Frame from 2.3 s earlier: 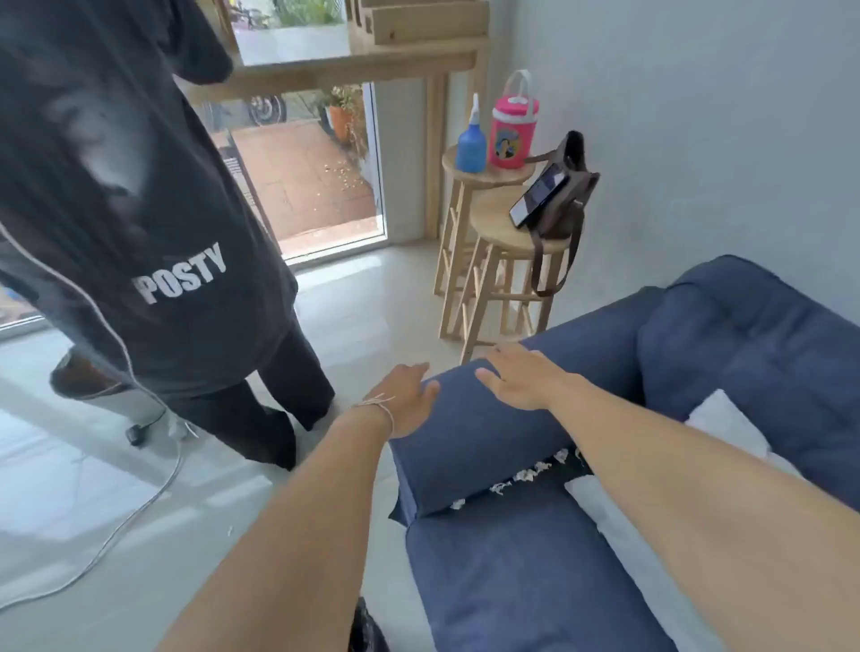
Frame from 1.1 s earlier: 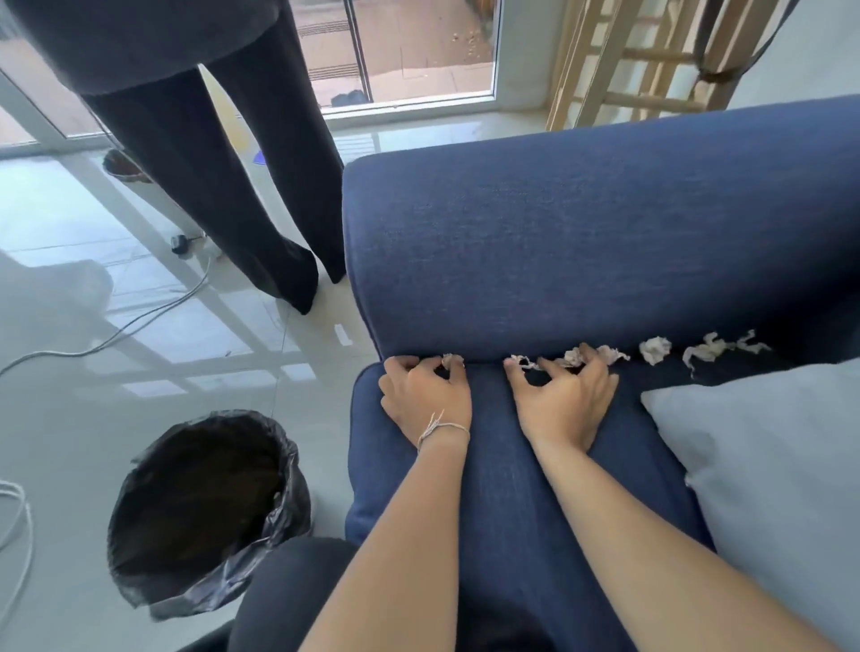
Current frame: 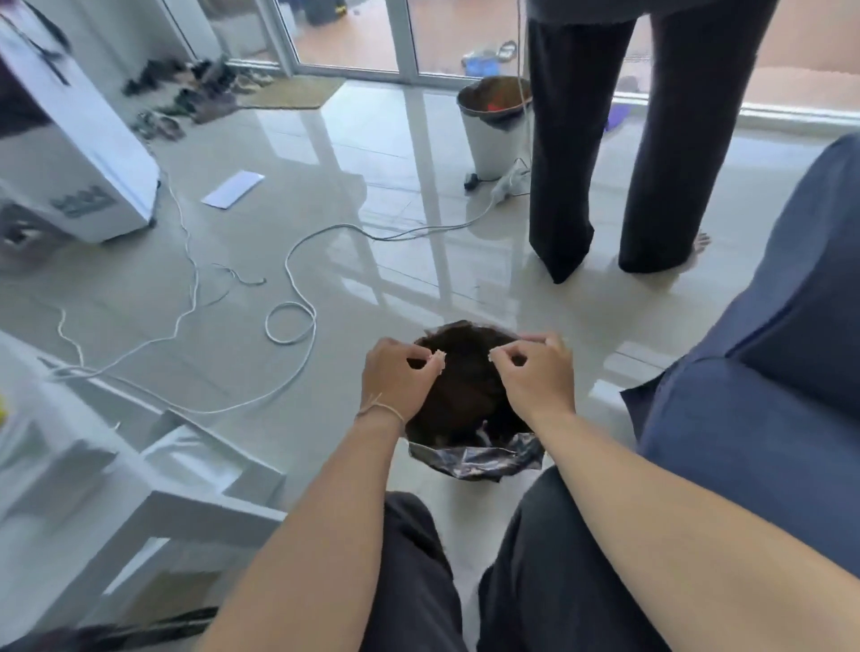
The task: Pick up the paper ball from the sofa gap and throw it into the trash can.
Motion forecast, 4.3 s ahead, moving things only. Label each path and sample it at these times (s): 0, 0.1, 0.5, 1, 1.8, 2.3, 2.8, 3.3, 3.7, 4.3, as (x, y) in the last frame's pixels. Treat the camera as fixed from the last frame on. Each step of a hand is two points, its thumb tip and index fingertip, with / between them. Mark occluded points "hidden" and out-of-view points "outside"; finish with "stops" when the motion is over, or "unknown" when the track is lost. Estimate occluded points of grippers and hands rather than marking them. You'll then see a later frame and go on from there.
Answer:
small crumpled paper ball: (439, 355) (441, 359) (460, 406) hidden hidden hidden hidden hidden hidden hidden
crumpled paper ball: outside outside outside outside outside outside outside outside outside (471, 344)
small crumpled paper scrap: outside outside outside outside outside outside outside outside outside (541, 315)
left hand: (443, 355)/(436, 362) (443, 352)/(437, 360) (457, 347)/(454, 344) (470, 330)/(462, 325) outside outside outside outside outside (462, 348)/(457, 359)
right hand: (499, 346)/(494, 358) (499, 350)/(493, 358) (492, 355)/(487, 362) (520, 344)/(525, 340) outside outside outside outside outside (550, 308)/(549, 322)

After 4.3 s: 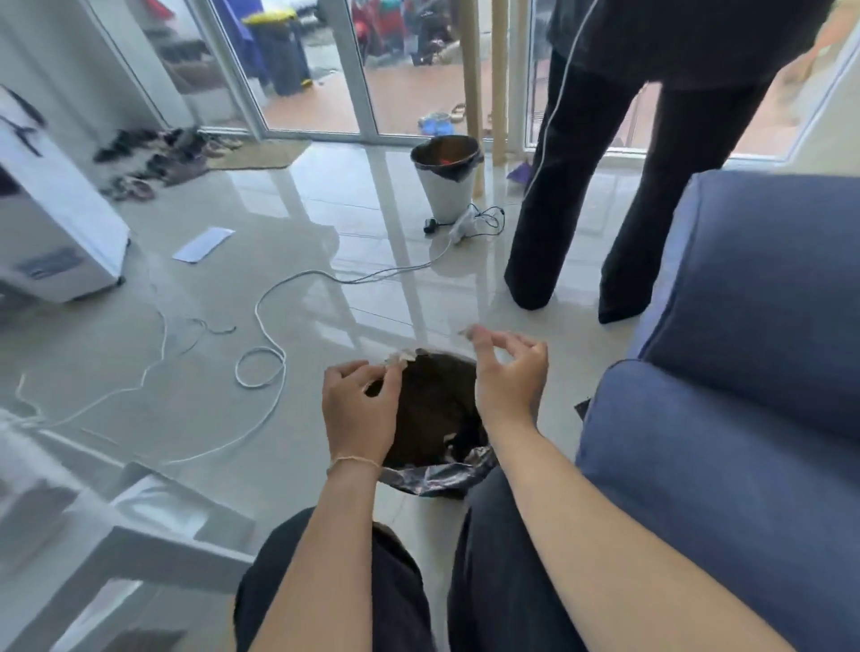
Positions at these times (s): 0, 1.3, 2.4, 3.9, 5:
crumpled paper ball: (400, 358) (379, 418) (379, 418) hidden hidden
small crumpled paper scrap: (466, 332) (435, 360) hidden hidden hidden
left hand: (400, 366)/(397, 377) (395, 369)/(388, 361) (395, 358)/(372, 339) outside outside
right hand: (470, 324)/(473, 337) (439, 348)/(446, 358) (442, 342)/(439, 364) outside outside

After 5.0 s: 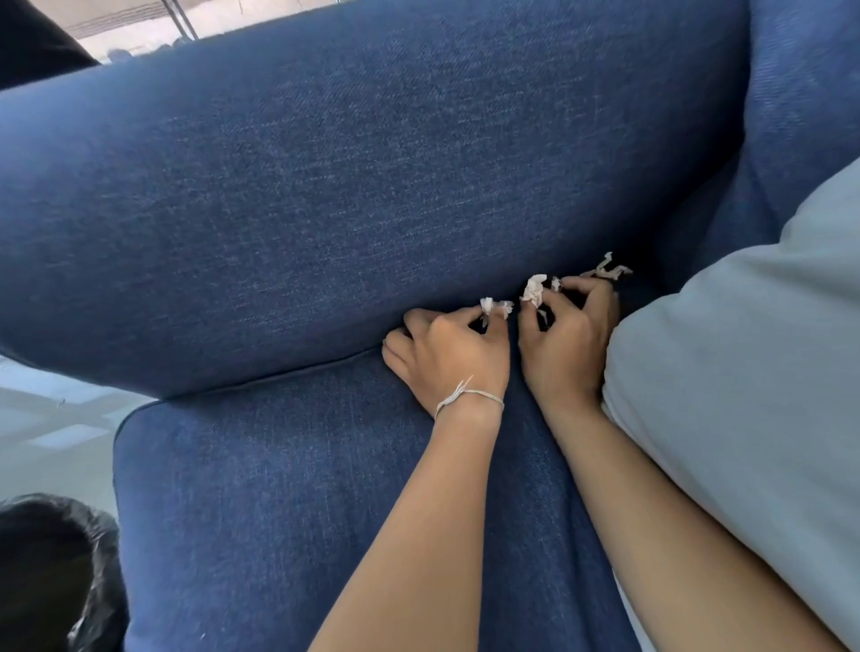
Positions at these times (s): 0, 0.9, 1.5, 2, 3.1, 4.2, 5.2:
crumpled paper ball: (494, 308) (443, 336) (203, 406) outside outside outside outside
twisted paper wad: (535, 288) (497, 298) (323, 347) outside outside outside outside
left hand: (499, 299)/(483, 305) (434, 344)/(434, 338) (165, 435)/(167, 424) outside outside outside outside
right hand: (536, 301)/(539, 299) (499, 316)/(505, 314) (322, 371)/(326, 368) outside outside outside outside

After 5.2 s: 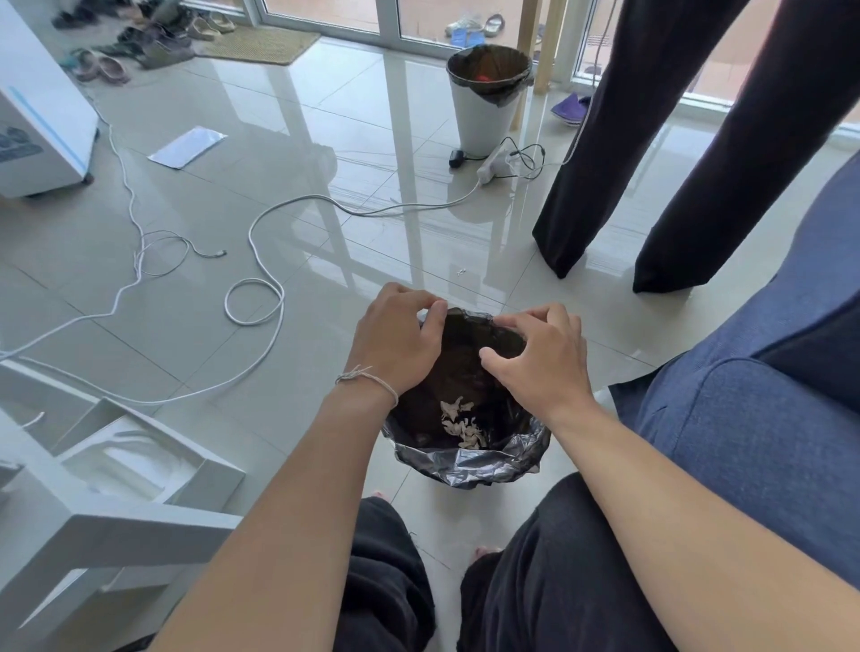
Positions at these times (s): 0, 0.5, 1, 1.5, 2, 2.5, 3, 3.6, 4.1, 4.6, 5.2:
tiny paper ball: outside outside outside outside outside outside outside outside outside outside (494, 339)
thin twisted paper scrap: outside outside outside outside outside outside outside outside outside outside (580, 349)
left hand: (438, 300)/(443, 304) (457, 292)/(459, 275) (658, 322)/(638, 292) outside outside outside outside outside outside outside (500, 344)/(491, 348)
right hand: (485, 345)/(494, 318) (501, 330)/(527, 297) (699, 364)/(739, 316) outside outside outside outside outside outside outside (586, 346)/(582, 347)

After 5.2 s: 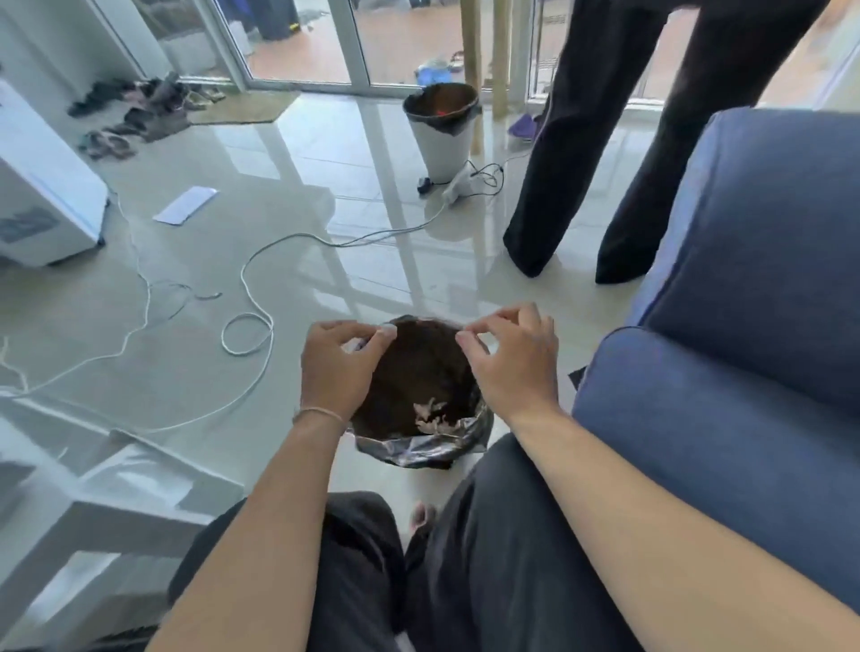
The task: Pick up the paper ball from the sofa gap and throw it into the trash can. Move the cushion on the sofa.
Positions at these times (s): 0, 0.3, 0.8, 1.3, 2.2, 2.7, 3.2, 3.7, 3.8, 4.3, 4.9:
tiny paper ball: (388, 329) (375, 364) (369, 336) hidden hidden hidden hidden hidden hidden hidden hidden
left hand: (395, 333)/(390, 338) (375, 361)/(371, 360) (368, 331)/(364, 334) (377, 328)/(368, 316) (374, 320)/(371, 310) (376, 320)/(374, 310) (375, 319)/(373, 309) (374, 307)/(366, 294) (377, 298)/(370, 286) (485, 292)/(493, 277) outside
right hand: (465, 327)/(468, 330) (415, 331)/(418, 333) (411, 329)/(414, 334) (407, 333)/(411, 335) (402, 333)/(408, 334) (403, 333)/(408, 334) (396, 333)/(409, 324) (400, 330)/(409, 323) (406, 324)/(414, 319) (684, 308)/(701, 278) unknown

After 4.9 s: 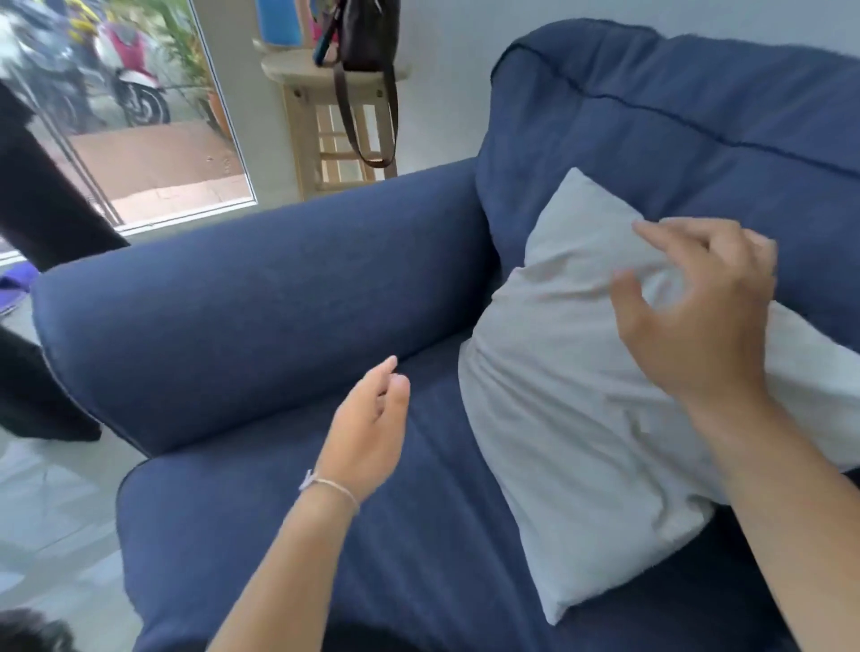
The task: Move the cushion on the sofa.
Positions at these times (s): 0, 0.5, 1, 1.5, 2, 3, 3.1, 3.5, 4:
light gray cushion: (618, 397) (614, 390) (493, 350) (280, 346) (301, 356) (302, 354) (297, 353) (254, 354) (254, 354)
left hand: (399, 379)/(396, 355) (488, 408)/(475, 432) (360, 346)/(356, 376) (126, 394)/(104, 389) (215, 298)/(135, 243) (291, 452)/(193, 339) (287, 445)/(190, 334) (310, 418)/(201, 332) (566, 435)/(559, 413)
right hand: (626, 271)/(642, 228) (588, 320)/(644, 255) (542, 299)/(600, 237) (344, 299)/(377, 251) (292, 249)/(285, 196) (342, 367)/(307, 262) (340, 362)/(306, 259) (366, 364)/(385, 279) (627, 477)/(643, 469)

